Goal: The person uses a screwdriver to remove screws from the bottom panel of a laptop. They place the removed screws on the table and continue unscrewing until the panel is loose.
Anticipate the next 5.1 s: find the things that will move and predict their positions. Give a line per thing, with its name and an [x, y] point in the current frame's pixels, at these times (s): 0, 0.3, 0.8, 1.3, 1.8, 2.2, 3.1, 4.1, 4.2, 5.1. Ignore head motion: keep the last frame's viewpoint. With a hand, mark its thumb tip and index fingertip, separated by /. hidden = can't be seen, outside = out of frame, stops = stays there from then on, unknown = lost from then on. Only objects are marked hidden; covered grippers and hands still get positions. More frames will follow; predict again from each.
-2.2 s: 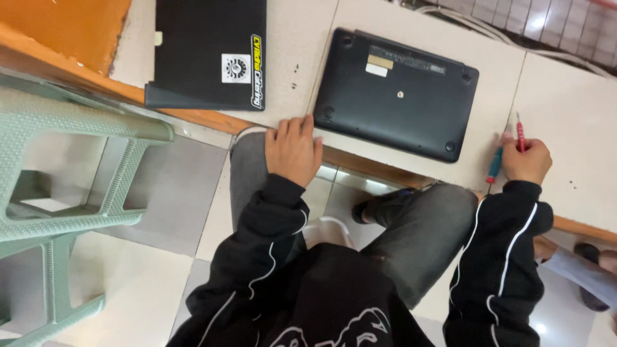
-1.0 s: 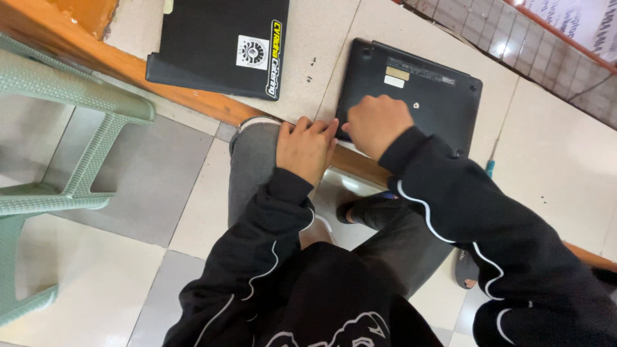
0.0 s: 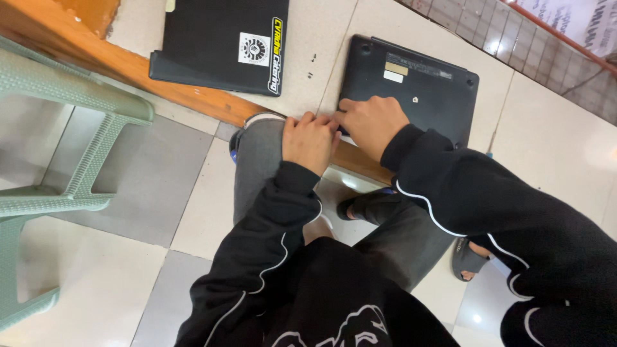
small red screwdriver: hidden hidden hidden hidden hidden hidden [363, 124] [501, 171] [503, 169] [474, 150]
left hand: [341, 134]/[338, 126] [340, 133]/[339, 125] [339, 134]/[338, 125] [339, 135]/[335, 128] [339, 133]/[337, 124] [339, 135]/[334, 130] [344, 131]/[346, 125] [312, 76]/[312, 72] [311, 77]/[312, 72] [323, 80]/[323, 54]
right hand: [351, 126]/[351, 126] [360, 118]/[364, 122] [351, 117]/[358, 120] [347, 122]/[353, 119] [353, 113]/[356, 120] [346, 120]/[349, 109] [366, 129]/[374, 120] [505, 172]/[495, 174] [505, 172]/[495, 174] [449, 153]/[466, 160]

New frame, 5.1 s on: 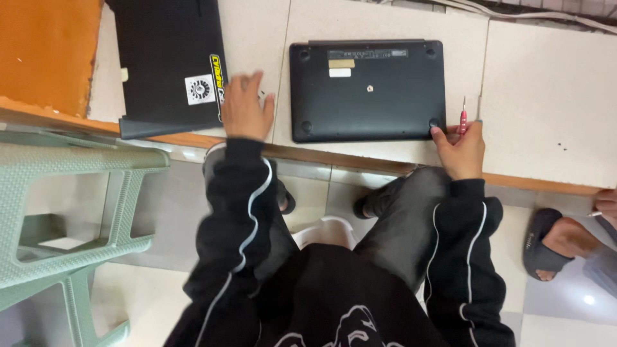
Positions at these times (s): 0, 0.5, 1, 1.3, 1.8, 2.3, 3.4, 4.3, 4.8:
black laptop with labels on its bottom panel: [367, 91] [368, 92] [386, 96] [386, 95] [385, 94] [372, 85] [370, 100] stops
small red screwdriver: [463, 120] [460, 123] [485, 67] [446, 91] [450, 123] [438, 76] [408, 101] [397, 97] hidden
left hand: [271, 98]/[261, 75] [294, 114]/[287, 109] [354, 186]/[355, 176] [330, 152]/[311, 125] [364, 188]/[361, 170] [385, 193]/[390, 164] [337, 159]/[310, 122] stops
right hand: [436, 130]/[457, 133] [435, 133]/[456, 134] [457, 75]/[490, 80] [425, 104]/[450, 103] [445, 122]/[452, 119] [439, 85]/[436, 74] [408, 105]/[406, 98] [398, 97]/[406, 96] [386, 86]/[396, 88]

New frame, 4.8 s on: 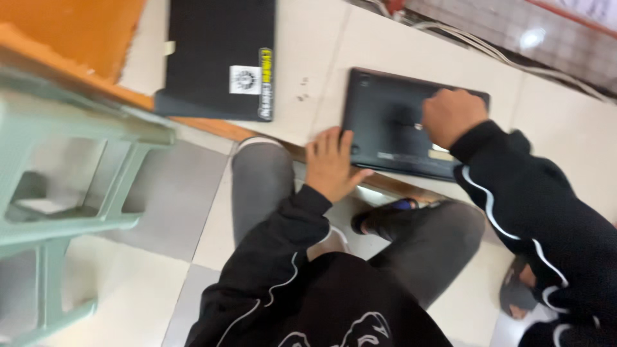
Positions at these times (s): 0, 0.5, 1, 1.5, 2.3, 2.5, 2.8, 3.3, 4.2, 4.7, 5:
left hand: [369, 175]/[349, 133] [371, 174]/[350, 134] [379, 176]/[349, 141] [363, 157]/[345, 120] [356, 160]/[343, 121] [356, 161]/[342, 121] [357, 161]/[343, 122] [356, 162]/[342, 123] [358, 159]/[349, 124] [363, 157]/[363, 137] [363, 156]/[364, 136]
right hand: [430, 116]/[438, 119] [430, 128]/[449, 132] [420, 128]/[423, 121] [420, 119]/[430, 123] [421, 108]/[427, 112] [417, 114]/[429, 117] [420, 114]/[430, 119] [427, 105]/[425, 109] [438, 131]/[447, 128] [434, 136]/[441, 135] [434, 133]/[440, 133]

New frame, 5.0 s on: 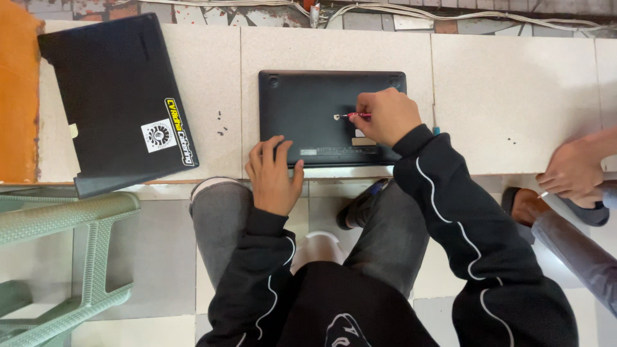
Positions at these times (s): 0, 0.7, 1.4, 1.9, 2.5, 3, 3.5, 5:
small red screwdriver: [359, 115] hidden hidden hidden [393, 93] [442, 147] [390, 153] [359, 116]
teal-handled screwdriver: [436, 130] [436, 130] [436, 130] [436, 130] [436, 130] [436, 130] [375, 132] [316, 119]
left hand: [299, 164]/[291, 146] [300, 165]/[291, 146] [300, 167]/[291, 146] [301, 167]/[292, 147] [320, 140]/[319, 129] [337, 146]/[340, 135] [382, 142]/[375, 149] [299, 126]/[312, 117]
right hand: [357, 118]/[363, 116] [339, 103]/[346, 108] [340, 103]/[345, 105] [349, 106]/[348, 103] [396, 102]/[396, 101] [435, 150]/[444, 155] [386, 160]/[381, 161] [361, 121]/[360, 114]

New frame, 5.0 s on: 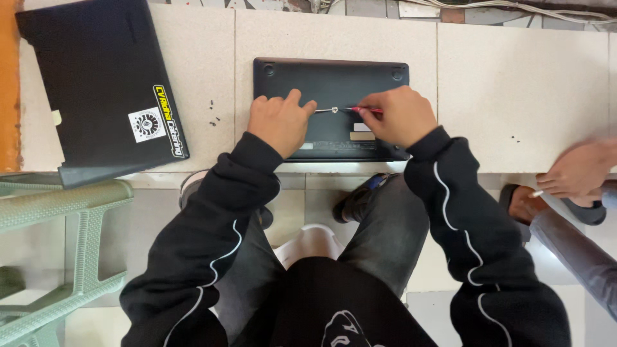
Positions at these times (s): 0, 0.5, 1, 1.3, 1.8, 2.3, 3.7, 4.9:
small red screwdriver: [362, 110] [358, 108] [357, 109] [347, 109] [358, 109] [362, 95] [358, 79] [319, 155]
teal-handled screwdriver: [316, 111] [316, 114] [317, 112] [316, 112] [316, 111] [310, 114] [280, 76] [292, 150]
left hand: [298, 118]/[312, 109] [298, 121]/[310, 110] [297, 120]/[311, 110] [298, 119]/[311, 111] [299, 117]/[312, 109] [299, 118]/[314, 109] [267, 90]/[274, 71] [295, 153]/[298, 154]
right hand: [363, 115]/[362, 108] [355, 113]/[355, 107] [356, 113]/[357, 108] [353, 112]/[353, 110] [355, 108]/[364, 110] [364, 96]/[367, 104] [352, 92]/[350, 95] [298, 160]/[297, 150]

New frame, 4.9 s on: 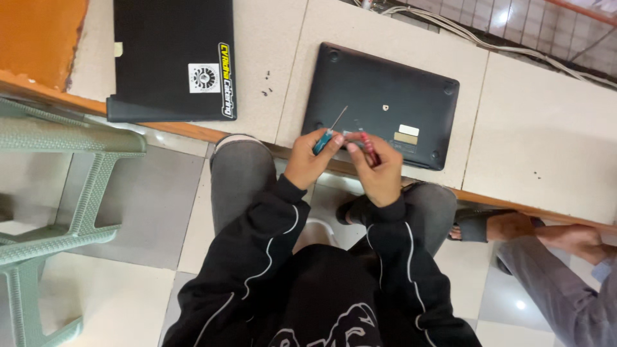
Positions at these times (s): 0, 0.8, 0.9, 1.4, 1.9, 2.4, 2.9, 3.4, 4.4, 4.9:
black laptop with labels on its bottom panel: [381, 107] [381, 107] [381, 107] [381, 107] [382, 107] [400, 120] [406, 119] [407, 107] stops
small red screwdriver: [367, 145] [290, 71] [285, 71] [371, 67] [459, 144] [487, 133] [475, 138] [469, 156] [419, 143] hidden
teal-handled screwdriver: [325, 139] [289, 154] [290, 154] [291, 147] [301, 135] [319, 165] [332, 129] [335, 133] [324, 132] [338, 117]
left hand: [342, 137]/[345, 140] [300, 148]/[303, 151] [301, 146]/[304, 150] [305, 144]/[302, 145] [314, 143]/[303, 127] [330, 165]/[328, 160] [347, 145]/[328, 117] [342, 160]/[331, 125] [332, 145]/[324, 132] [333, 125]/[335, 114]
right hand: [346, 145]/[347, 135] [290, 82]/[296, 76] [288, 81]/[293, 75] [358, 75]/[359, 72] [443, 148]/[451, 144] [467, 134]/[483, 138] [462, 137]/[483, 134] [454, 156]/[474, 155] [424, 147]/[425, 144] [415, 134]/[421, 138]

